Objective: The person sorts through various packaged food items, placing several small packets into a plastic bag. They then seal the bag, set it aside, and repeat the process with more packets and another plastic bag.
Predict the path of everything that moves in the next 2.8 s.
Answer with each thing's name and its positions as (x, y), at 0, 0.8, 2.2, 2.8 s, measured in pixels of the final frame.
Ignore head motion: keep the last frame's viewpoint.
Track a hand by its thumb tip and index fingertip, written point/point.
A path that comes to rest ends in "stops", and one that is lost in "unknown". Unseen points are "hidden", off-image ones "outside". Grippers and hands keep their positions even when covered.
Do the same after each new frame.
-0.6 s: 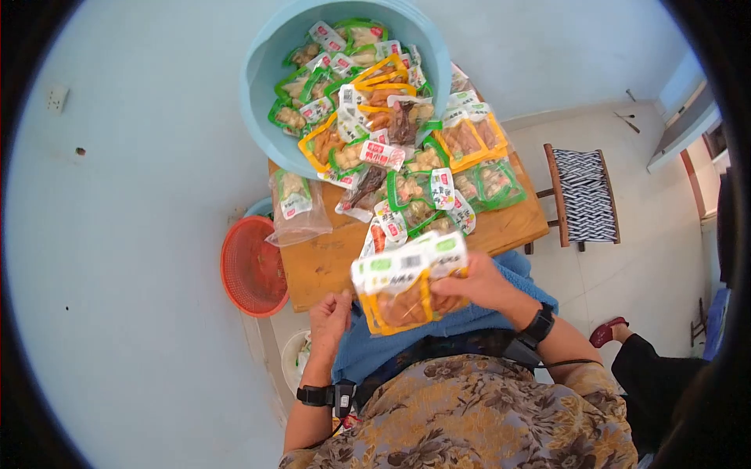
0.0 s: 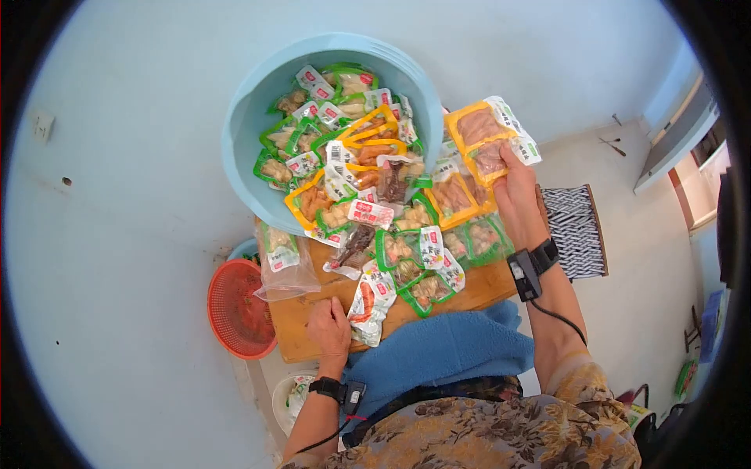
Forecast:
empty clear plastic bag: hidden (287, 396) (300, 419) (298, 432)
left hand: (336, 300)/(335, 311) (334, 300)/(333, 309) (323, 419)/(313, 419) (295, 442)/(292, 440)
right hand: (506, 142)/(501, 132) (444, 134)/(438, 135) (403, 359)/(400, 357) (412, 353)/(409, 351)

